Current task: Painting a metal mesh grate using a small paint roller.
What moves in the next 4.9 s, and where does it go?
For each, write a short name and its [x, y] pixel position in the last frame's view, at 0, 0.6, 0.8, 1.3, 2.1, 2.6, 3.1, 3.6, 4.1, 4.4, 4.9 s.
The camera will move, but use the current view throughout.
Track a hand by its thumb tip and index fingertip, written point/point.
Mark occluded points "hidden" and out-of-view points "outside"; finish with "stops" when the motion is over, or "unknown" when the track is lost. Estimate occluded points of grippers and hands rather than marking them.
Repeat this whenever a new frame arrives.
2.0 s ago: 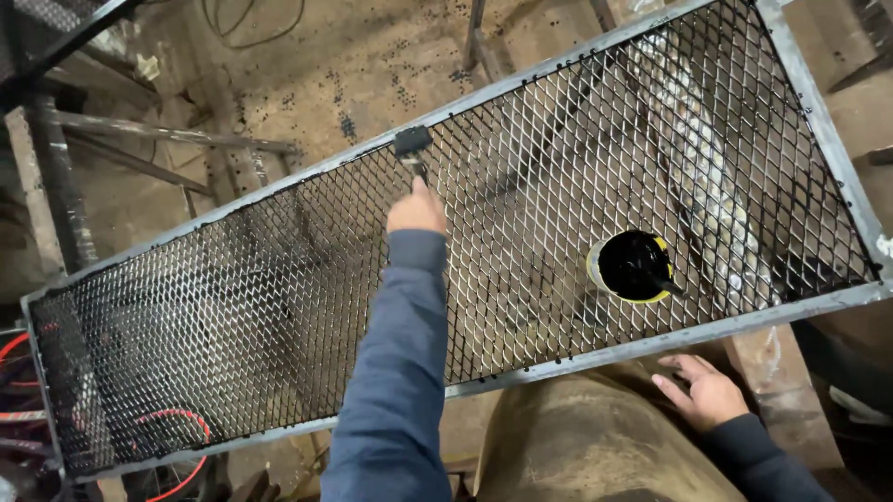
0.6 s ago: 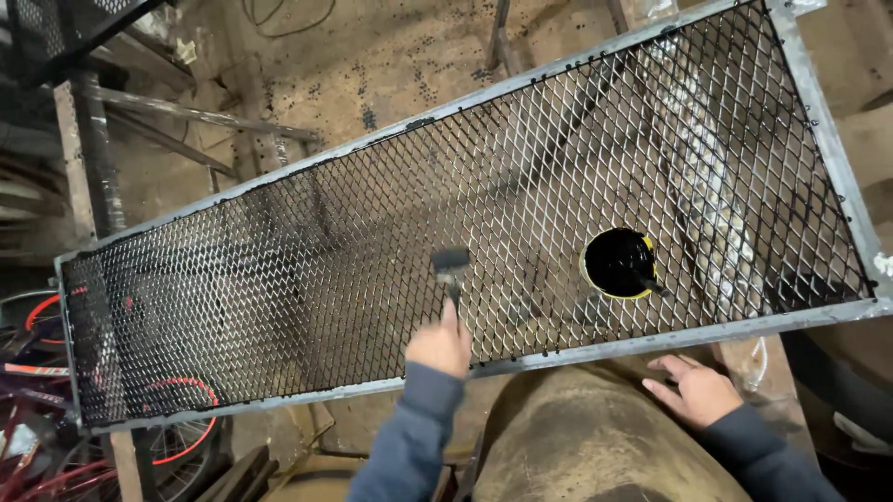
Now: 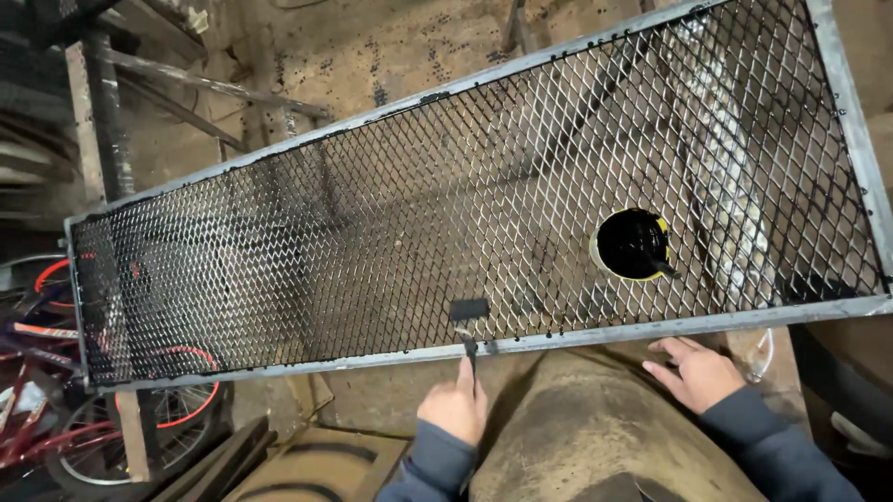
small black paint roller: [469, 314] [474, 327] [470, 319] [472, 296] [426, 309] [434, 303] [439, 296] [435, 290] [433, 269] [484, 241] [532, 237]
thin black-handled paintbrush: [663, 266] [663, 266] [663, 266] [663, 266] [663, 266] [663, 266] [663, 266] [663, 266] [601, 229] [586, 222] [593, 241]
left hand: [478, 385]/[465, 356] [483, 400]/[468, 374] [480, 383]/[467, 364] [456, 365]/[454, 341] [355, 338]/[380, 320] [366, 328]/[394, 311] [374, 325]/[402, 308] [365, 319]/[391, 297] [362, 328]/[369, 303] [401, 324]/[409, 293] [462, 304]/[483, 262]
right hand: [647, 369]/[655, 350] [652, 368]/[658, 350] [645, 367]/[650, 348] [646, 374]/[652, 356] [559, 402]/[573, 388] [545, 403]/[561, 390] [546, 402]/[562, 390] [564, 384]/[583, 384] [583, 252]/[600, 227] [576, 235]/[582, 218] [600, 262]/[602, 237]

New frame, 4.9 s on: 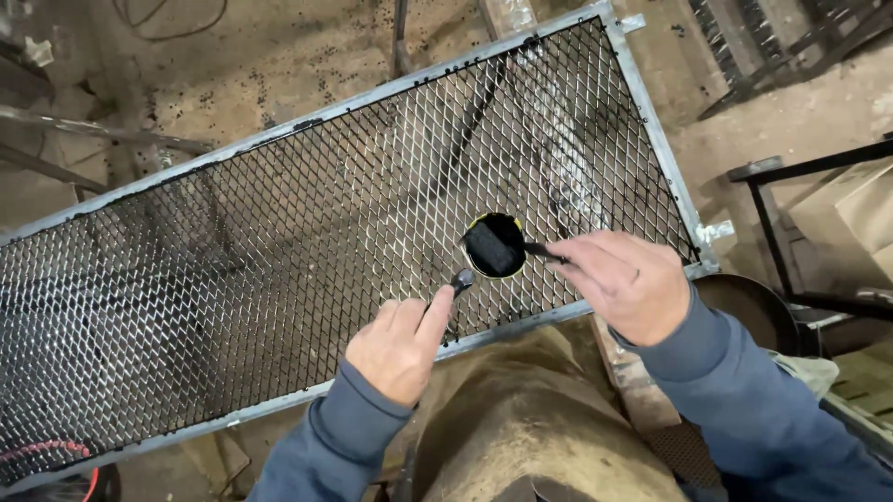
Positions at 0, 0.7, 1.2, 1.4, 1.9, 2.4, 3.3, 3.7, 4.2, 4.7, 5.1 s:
small black paint roller: [487, 252] [502, 249] stops
thin black-handled paintbrush: [540, 251] [554, 257] [556, 259] [556, 258] [555, 261] [556, 262] [554, 273] [552, 271] [562, 264] stops
left hand: [426, 328]/[443, 282] [465, 308]/[476, 269] [474, 305]/[481, 269] stops
right hand: [555, 268]/[557, 245] [573, 277]/[575, 254] [577, 280]/[574, 255] [574, 280]/[571, 255] [572, 282]/[571, 258] [572, 283]/[572, 259] [576, 291]/[576, 269] [572, 286]/[573, 265] [589, 285]/[590, 263] [586, 284]/[583, 260] [584, 289]/[583, 266]

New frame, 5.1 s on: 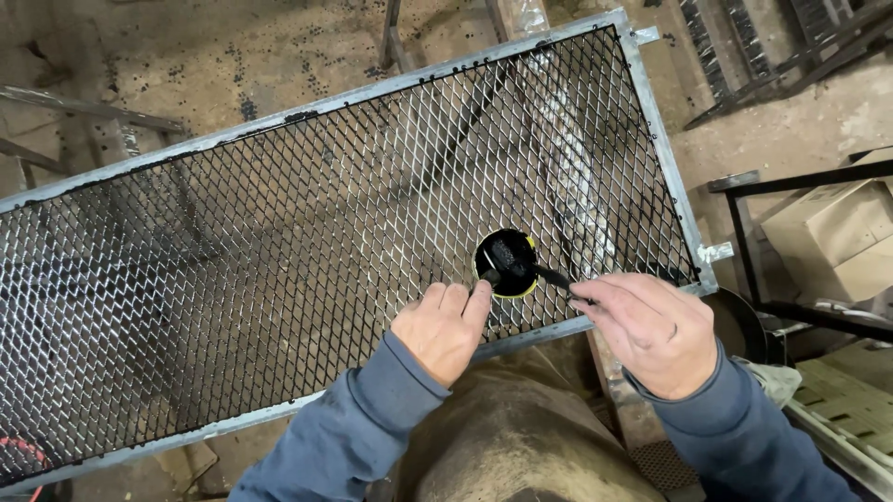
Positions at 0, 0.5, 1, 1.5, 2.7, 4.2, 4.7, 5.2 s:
small black paint roller: [502, 259] [503, 258] [506, 259] [503, 255] [395, 256] [409, 175] [391, 122] [369, 113]
yellow can of black paint: [507, 262] [507, 262] [507, 262] [507, 262] [507, 262] [636, 211] stops
thin black-handled paintbrush: [554, 278] [544, 283] [558, 273] [552, 284] [520, 268] [646, 258] [649, 263] [653, 263]
left hand: [469, 315]/[479, 279] [470, 311]/[478, 278] [470, 310]/[480, 276] [467, 312]/[479, 275] [411, 327]/[394, 302] [432, 241]/[416, 223] [404, 185]/[390, 164] [383, 171]/[370, 154]
right hand: [582, 305]/[583, 284] [569, 304]/[569, 284] [587, 298]/[588, 277] [581, 309]/[581, 288] [516, 298]/[536, 247] [579, 264]/[604, 227] [583, 260]/[608, 225] [586, 261]/[610, 227]

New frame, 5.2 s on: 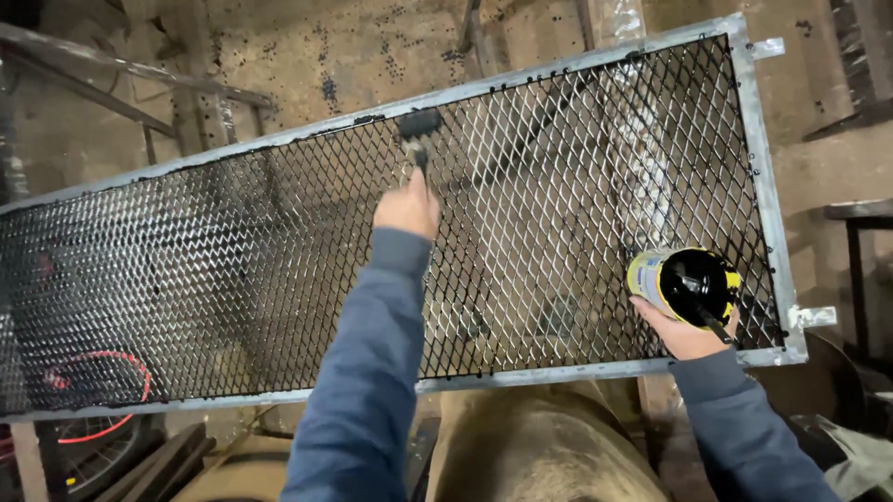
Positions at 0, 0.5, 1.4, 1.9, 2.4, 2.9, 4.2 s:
small black paint roller: [417, 128] [402, 138] [431, 276] [415, 192] [433, 266] [476, 214] [495, 316]
thin black-handled paintbrush: [713, 323] [720, 321] [725, 316] [729, 306] [713, 311] [713, 312] [696, 313]
left hand: [426, 187]/[415, 170] [418, 198]/[408, 186] [442, 353]/[427, 325] [433, 260]/[418, 240] [411, 335]/[408, 306] [484, 285]/[469, 255] [505, 394]/[492, 365]

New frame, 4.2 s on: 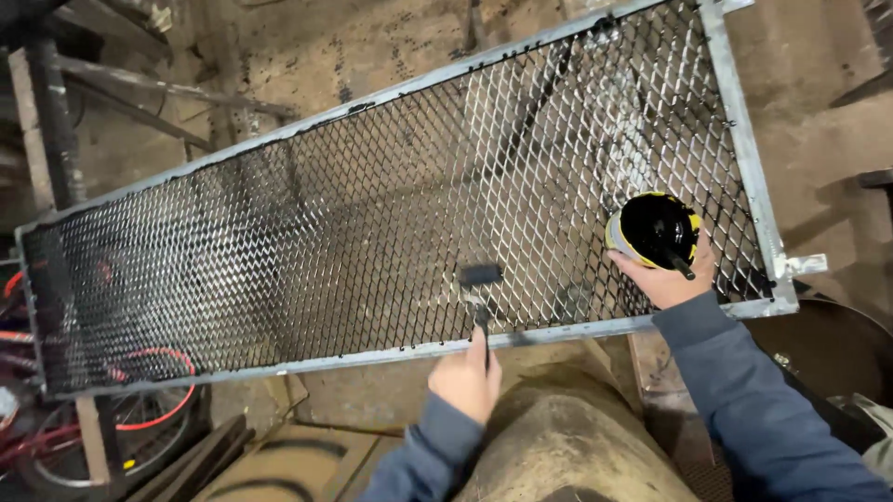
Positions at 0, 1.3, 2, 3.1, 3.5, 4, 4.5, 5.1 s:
small black paint roller: [480, 280] [488, 243] [467, 315] [390, 280] [398, 260] [468, 238] [516, 228] [461, 242]
yellow can of black paint: [653, 231] [689, 260] [694, 286] [526, 375] [519, 384] [519, 396] [531, 400] [572, 400]
thin black-handled paintbrush: [679, 264] [748, 299] [755, 329] [544, 435] [531, 443] [526, 454] [535, 462] [579, 462]
left hand: [492, 355]/[478, 327] [481, 308]/[477, 294] [471, 392]/[460, 366] [317, 314]/[340, 296] [323, 298]/[347, 279] [394, 266]/[420, 249] [437, 256]/[464, 238] [387, 274]/[411, 256]
right hand: [610, 257]/[647, 218] [637, 281]/[656, 249] [638, 302]/[673, 248] [484, 365]/[531, 339] [479, 366]/[520, 350] [480, 373]/[530, 366] [490, 376]/[544, 370] [527, 375]/[591, 368]

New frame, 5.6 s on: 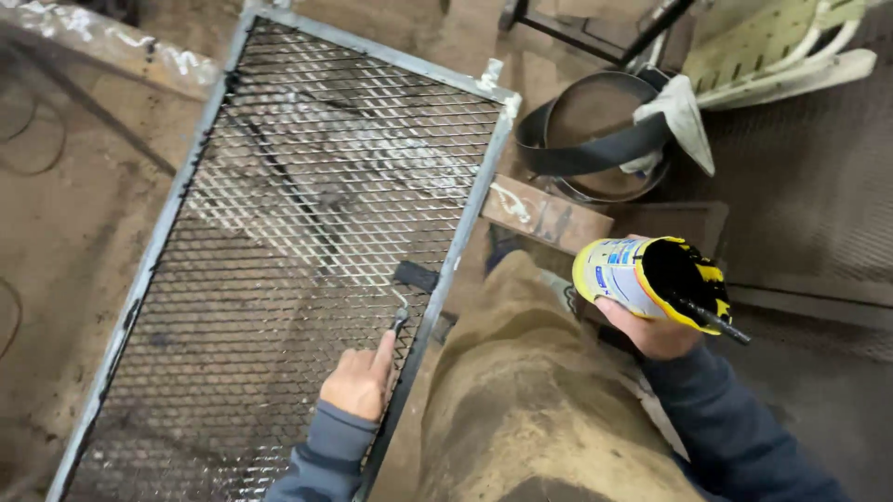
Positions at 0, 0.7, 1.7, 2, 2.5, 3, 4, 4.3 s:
small black paint roller: [414, 280] [457, 297] [433, 276] [384, 248] [415, 279] [449, 310] [286, 233] [370, 265]
yellow can of black paint: [650, 283] [647, 195] [660, 193] [660, 187] [656, 182] [655, 185] [661, 196] [646, 200]
thin black-handled paintbrush: [713, 321] [722, 186] [731, 173] [730, 163] [726, 151] [723, 156] [727, 176] [714, 181]
left hand: [392, 370]/[389, 333] [517, 364]/[491, 347] [502, 321]/[475, 313] [432, 302]/[411, 292] [482, 314]/[449, 308] [512, 353]/[484, 347] [346, 266]/[336, 272] [432, 302]/[403, 297]
right hand: [597, 303]/[632, 249] [621, 240]/[607, 161] [643, 241]/[622, 179] [646, 237]/[619, 177] [644, 228]/[613, 173] [645, 233]/[616, 178] [645, 244]/[617, 182] [629, 245]/[603, 191]

